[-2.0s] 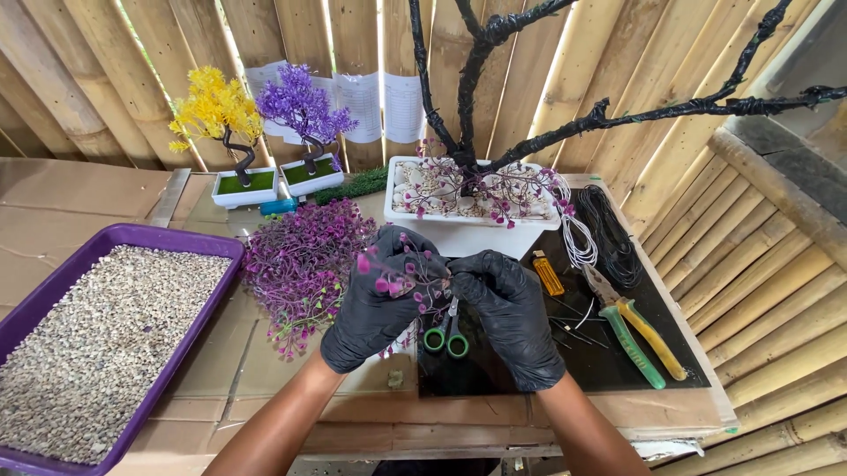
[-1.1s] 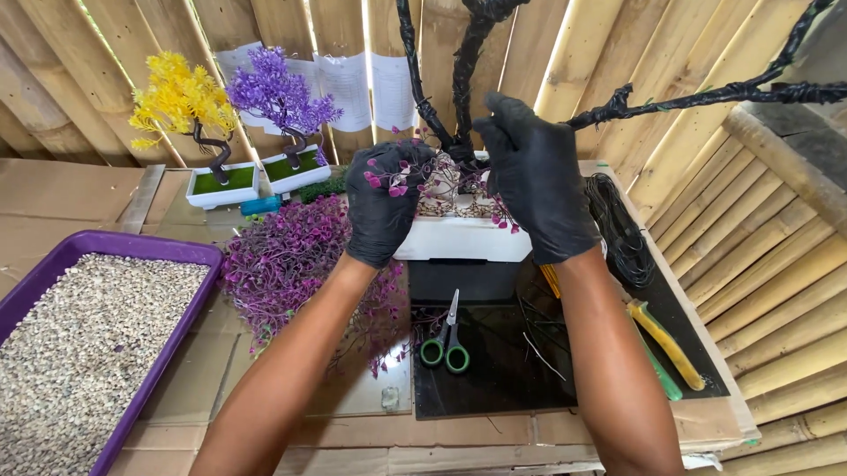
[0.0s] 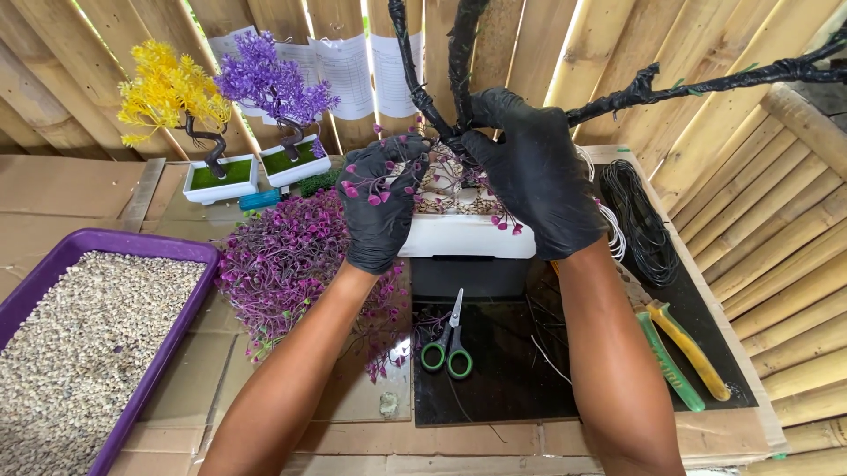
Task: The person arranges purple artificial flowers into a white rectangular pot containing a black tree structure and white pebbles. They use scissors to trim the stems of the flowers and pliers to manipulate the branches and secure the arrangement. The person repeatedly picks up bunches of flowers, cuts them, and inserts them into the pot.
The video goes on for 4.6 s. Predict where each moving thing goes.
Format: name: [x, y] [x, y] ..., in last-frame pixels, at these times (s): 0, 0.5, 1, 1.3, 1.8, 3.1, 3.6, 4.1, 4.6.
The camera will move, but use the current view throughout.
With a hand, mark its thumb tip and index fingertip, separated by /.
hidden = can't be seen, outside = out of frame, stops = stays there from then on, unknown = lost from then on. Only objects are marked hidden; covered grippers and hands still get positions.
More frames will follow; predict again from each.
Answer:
purple flower sprig: [384, 181] [395, 180] [401, 181] [412, 189] [405, 180] hidden hidden hidden hidden
purple flower sprig: hidden hidden hidden hidden hidden hidden hidden [358, 370] [371, 399]
left hand: [428, 161]/[419, 146] [436, 151]/[422, 141] [419, 160]/[414, 136] [435, 158]/[431, 141] [428, 155]/[429, 137] [311, 343]/[308, 329] [341, 355]/[333, 308] [324, 353]/[320, 310] [368, 412]/[376, 387]
right hand: [455, 126]/[459, 107] [460, 140]/[463, 114] [450, 139]/[459, 106] [450, 139]/[477, 101] [449, 132]/[477, 113] [396, 346]/[398, 329] [362, 302]/[367, 288] [368, 368]/[356, 338] [406, 416]/[402, 409]

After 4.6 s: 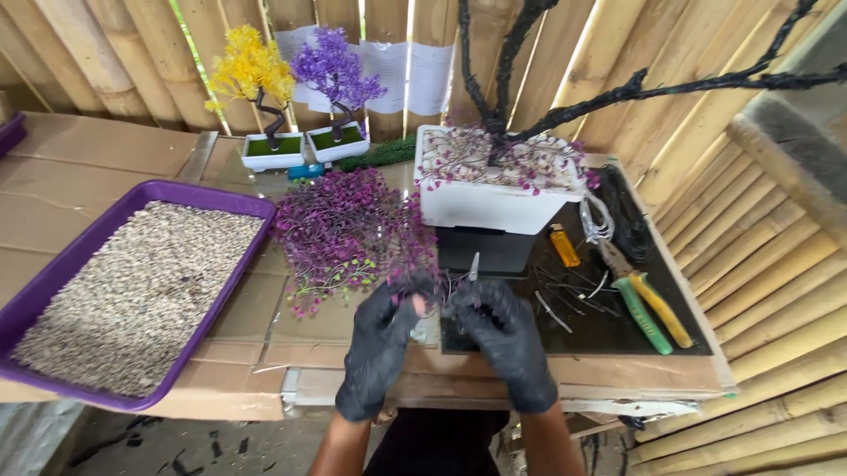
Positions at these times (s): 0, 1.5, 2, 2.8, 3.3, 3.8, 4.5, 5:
purple flower sprig: [430, 291] [413, 330] [426, 327] [462, 291] [451, 297] [454, 284] [410, 62] [419, 69]
left hand: [430, 296]/[434, 282] [428, 335]/[420, 345] [446, 332]/[441, 331] [483, 320]/[479, 303] [482, 308]/[474, 299] [486, 293]/[481, 281] [437, 84]/[435, 94] [445, 87]/[443, 100]
right hand: [454, 307]/[453, 300] [469, 332]/[466, 317] [483, 320]/[476, 325] [505, 296]/[503, 296] [485, 306]/[494, 303] [487, 300]/[495, 297] [511, 105]/[527, 66] [489, 97]/[498, 87]

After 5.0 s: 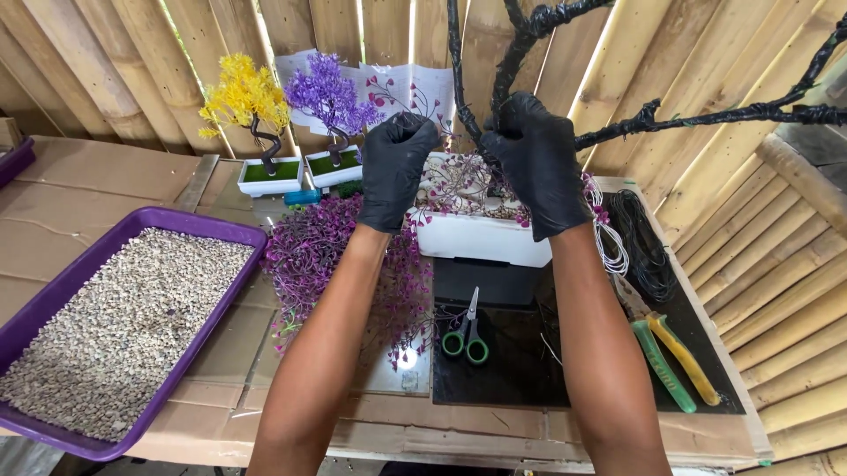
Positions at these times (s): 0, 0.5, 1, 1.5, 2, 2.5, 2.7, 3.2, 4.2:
left hand: [436, 122]/[435, 136] [439, 117]/[438, 129] [436, 117]/[437, 126] [440, 122]/[438, 127] [439, 120]/[437, 126] [451, 131]/[450, 134] [455, 134]/[449, 137] [456, 131]/[451, 135] [462, 124]/[464, 136]

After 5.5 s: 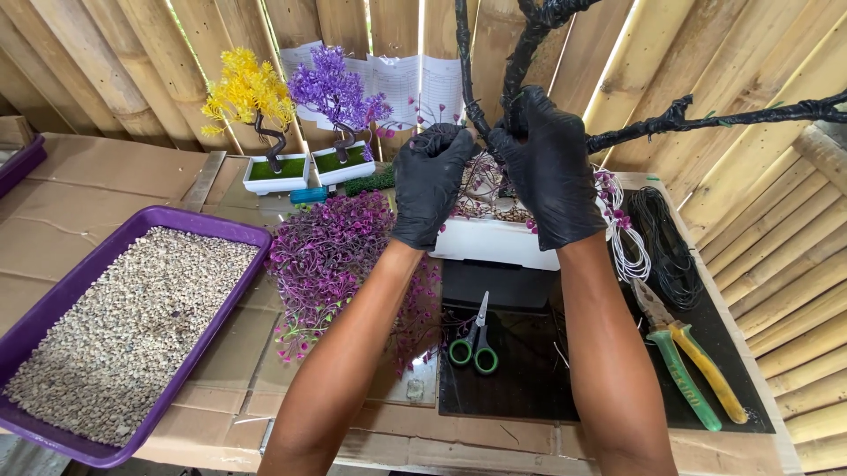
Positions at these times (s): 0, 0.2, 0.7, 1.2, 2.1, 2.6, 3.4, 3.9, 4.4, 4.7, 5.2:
purple flower sprig: hidden hidden hidden hidden hidden [419, 253] [421, 316] [390, 309] [421, 318] [449, 319] [453, 332]
left hand: [480, 122]/[471, 136] [475, 119]/[472, 140] [452, 134]/[454, 137] [352, 212]/[347, 203] [346, 327]/[348, 302] [361, 325]/[361, 310] [315, 325]/[317, 330] [321, 321]/[320, 329] [321, 321]/[317, 319] [336, 327]/[324, 300] [435, 353]/[435, 354]
right hand: [495, 124]/[504, 117] [494, 124]/[502, 119] [495, 124]/[505, 119] [504, 181]/[506, 165] [431, 308]/[424, 285] [428, 312]/[413, 283] [434, 327]/[419, 296] [395, 310]/[403, 300] [415, 319]/[422, 306] [439, 313]/[442, 305] [473, 342]/[473, 305]

